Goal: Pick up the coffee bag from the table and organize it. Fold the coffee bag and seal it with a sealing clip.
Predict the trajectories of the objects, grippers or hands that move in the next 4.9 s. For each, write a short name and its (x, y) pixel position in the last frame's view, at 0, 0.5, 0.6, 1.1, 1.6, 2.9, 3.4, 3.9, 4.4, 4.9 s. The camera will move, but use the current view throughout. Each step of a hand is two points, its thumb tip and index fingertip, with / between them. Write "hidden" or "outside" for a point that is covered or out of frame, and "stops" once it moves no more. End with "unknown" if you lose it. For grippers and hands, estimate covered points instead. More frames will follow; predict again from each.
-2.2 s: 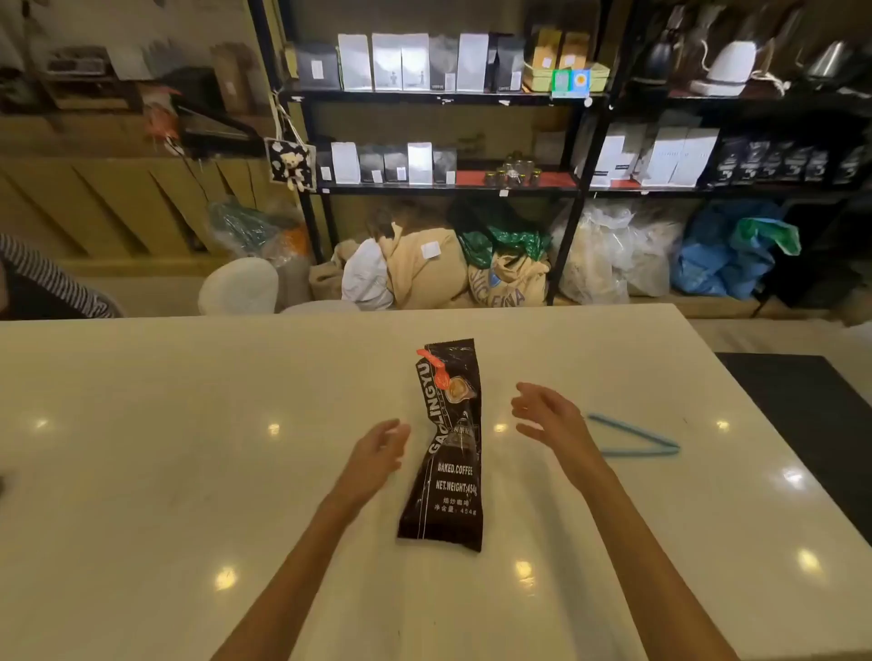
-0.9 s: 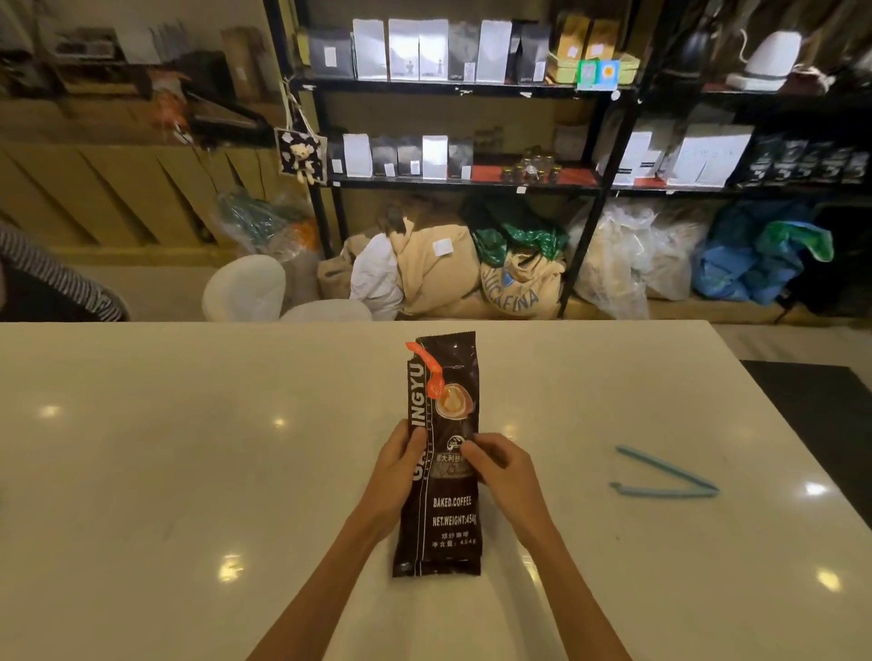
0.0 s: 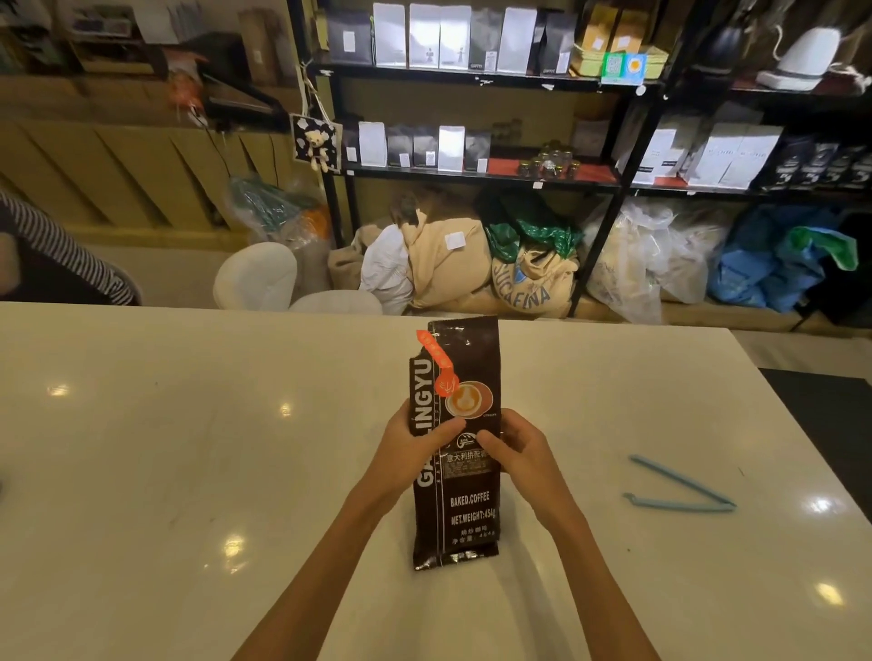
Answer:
dark brown coffee bag: (459, 467) (466, 458) (467, 467) (471, 449) (487, 451) (470, 454) (472, 460) (459, 463) (462, 453) (458, 465)
left hand: (462, 420)/(449, 398) (480, 425)/(471, 431) (485, 424)/(480, 432) (447, 427)/(463, 417) (470, 433)/(458, 414) (434, 396)/(445, 378) (446, 393)/(454, 394) (453, 440)/(446, 383) (447, 414)/(452, 383) (442, 401)/(441, 409)
right hand: (479, 428)/(475, 415) (475, 415)/(498, 290) (453, 429)/(426, 344) (479, 387)/(455, 362) (449, 359)/(441, 352) (495, 408)/(507, 398) (503, 412)/(500, 404) (478, 442)/(482, 391) (492, 422)/(493, 393) (488, 407)/(485, 404)

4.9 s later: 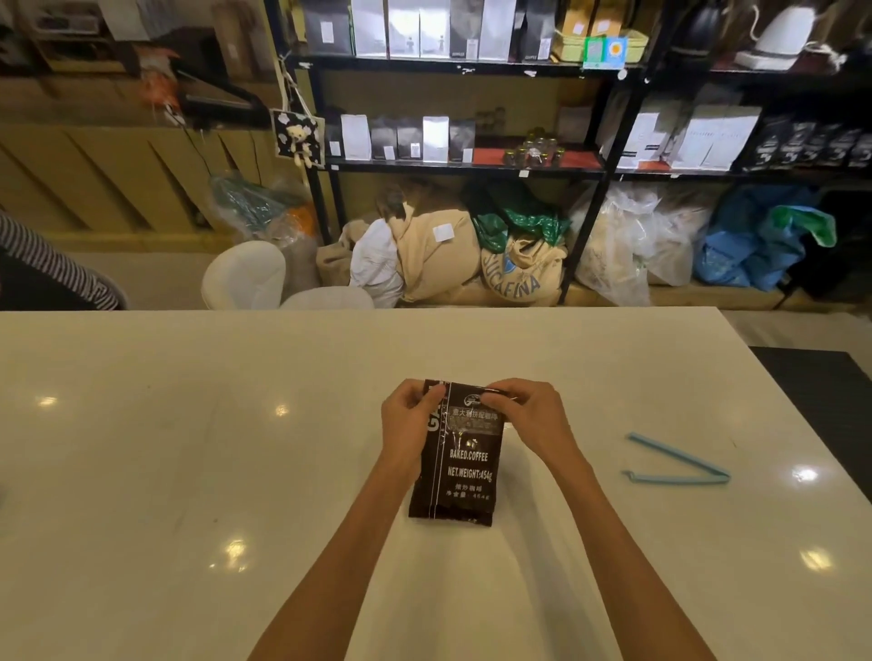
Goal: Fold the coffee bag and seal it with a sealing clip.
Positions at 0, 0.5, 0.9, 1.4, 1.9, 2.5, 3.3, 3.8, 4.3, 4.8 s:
dark brown coffee bag: (459, 451) (448, 449) (460, 432) (459, 440) (460, 441) (457, 440) (459, 443) (455, 441) (462, 446) (462, 447)
light blue sealing clip: (679, 466) (679, 466) (679, 466) (679, 466) (679, 466) (677, 467) (504, 373) (485, 390) (449, 396) (450, 392)
left hand: (441, 389)/(440, 397) (421, 377)/(428, 388) (434, 366)/(440, 374) (417, 379)/(426, 381) (440, 410)/(442, 409) (435, 413)/(433, 417) (435, 416)/(434, 416) (434, 417)/(433, 416) (440, 417)/(437, 412) (445, 413)/(444, 406)
right hand: (487, 393)/(483, 390) (439, 381)/(440, 385) (471, 369)/(474, 367) (481, 374)/(466, 385) (486, 378)/(470, 394) (672, 498)/(670, 481) (513, 381)/(508, 378) (495, 394)/(496, 393) (459, 394)/(458, 375) (459, 392)/(454, 385)

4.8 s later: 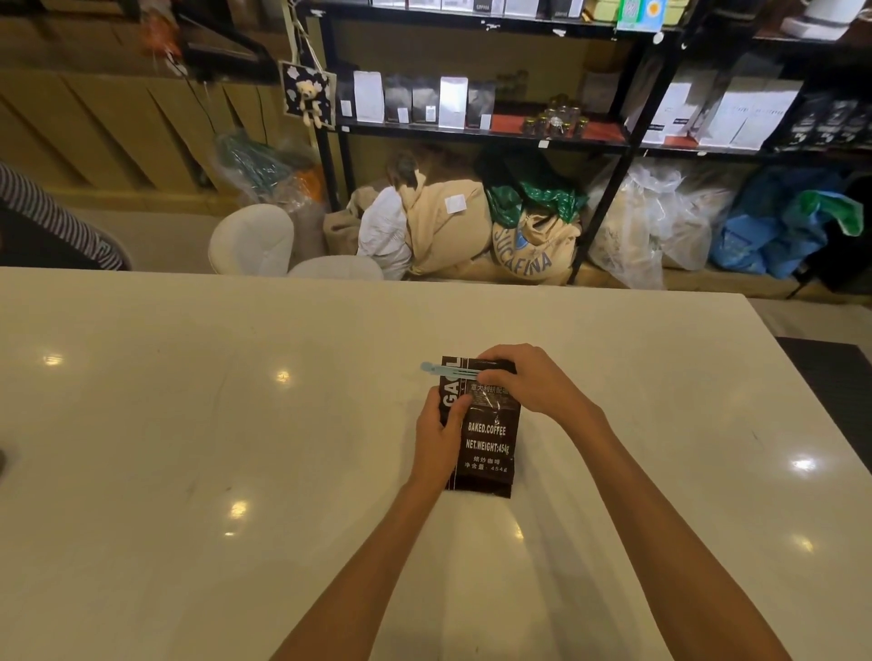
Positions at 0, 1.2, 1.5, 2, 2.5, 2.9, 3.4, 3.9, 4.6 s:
dark brown coffee bag: (480, 428) (480, 429) (484, 432) (486, 436) (486, 444) (478, 449) (480, 448) (472, 443) (475, 434)
light blue sealing clip: (474, 373) (458, 372) (458, 374) (474, 376) (474, 385) (466, 382) (461, 377) (451, 373) (477, 376)
left hand: (463, 393)/(462, 386) (434, 369)/(438, 377) (430, 371)/(435, 380) (436, 373)/(442, 377) (431, 381)/(438, 385) (431, 377)/(438, 382) (433, 375)/(440, 377) (432, 369)/(444, 377) (447, 388)/(461, 383)
right hand: (480, 373)/(474, 365) (446, 372)/(454, 363) (443, 373)/(450, 364) (446, 376)/(457, 367) (438, 388)/(455, 380) (439, 389)/(453, 379) (442, 383)/(451, 374) (436, 375)/(441, 369) (485, 339)/(475, 339)

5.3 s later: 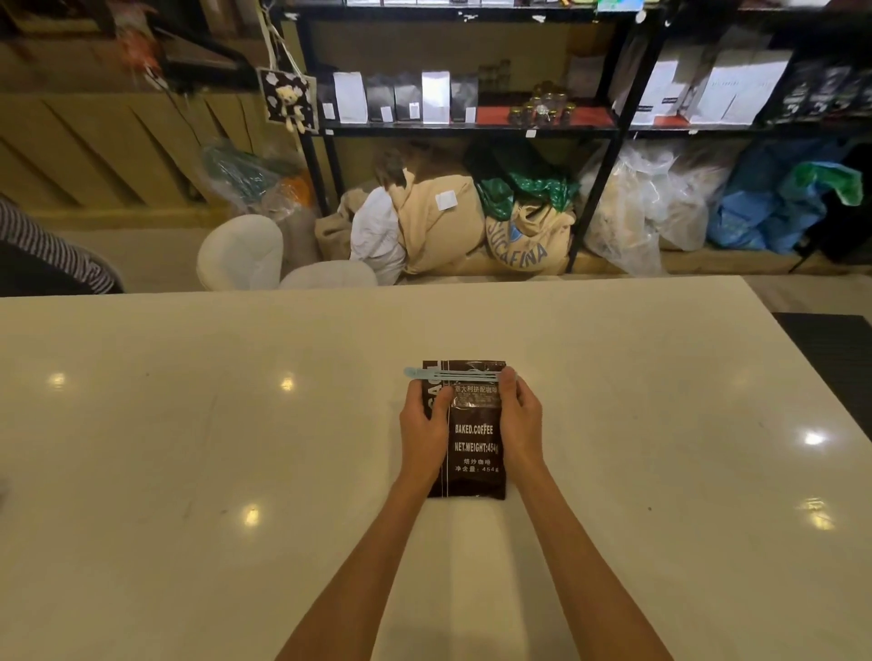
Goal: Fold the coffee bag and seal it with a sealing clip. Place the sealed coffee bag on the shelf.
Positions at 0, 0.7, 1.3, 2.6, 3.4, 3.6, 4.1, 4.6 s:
dark brown coffee bag: (466, 429) (487, 374) outside outside (626, 69) (576, 67) (506, 68) (498, 96)
light blue sealing clip: (459, 375) (490, 311) outside outside (617, 39) (569, 41) (504, 50) (496, 79)
left hand: (445, 386)/(441, 375) (475, 385)/(458, 362) outside outside (617, 72)/(619, 70) (568, 66)/(567, 68) (497, 72)/(493, 73) (489, 98)/(482, 98)
right hand: (503, 369)/(483, 376) (498, 367)/(517, 342) outside outside (639, 70)/(637, 53) (587, 70)/(584, 58) (516, 69)/(519, 60) (506, 98)/(513, 86)

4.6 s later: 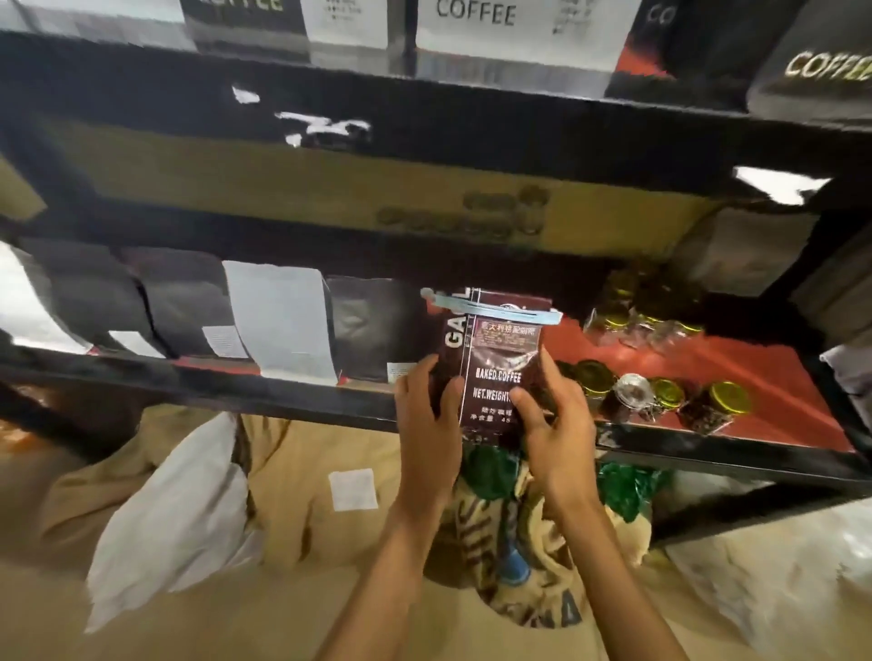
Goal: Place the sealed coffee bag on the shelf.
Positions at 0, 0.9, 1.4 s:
right hand: (519, 387)/(548, 340) (501, 377)/(522, 344) (502, 375)/(522, 344)

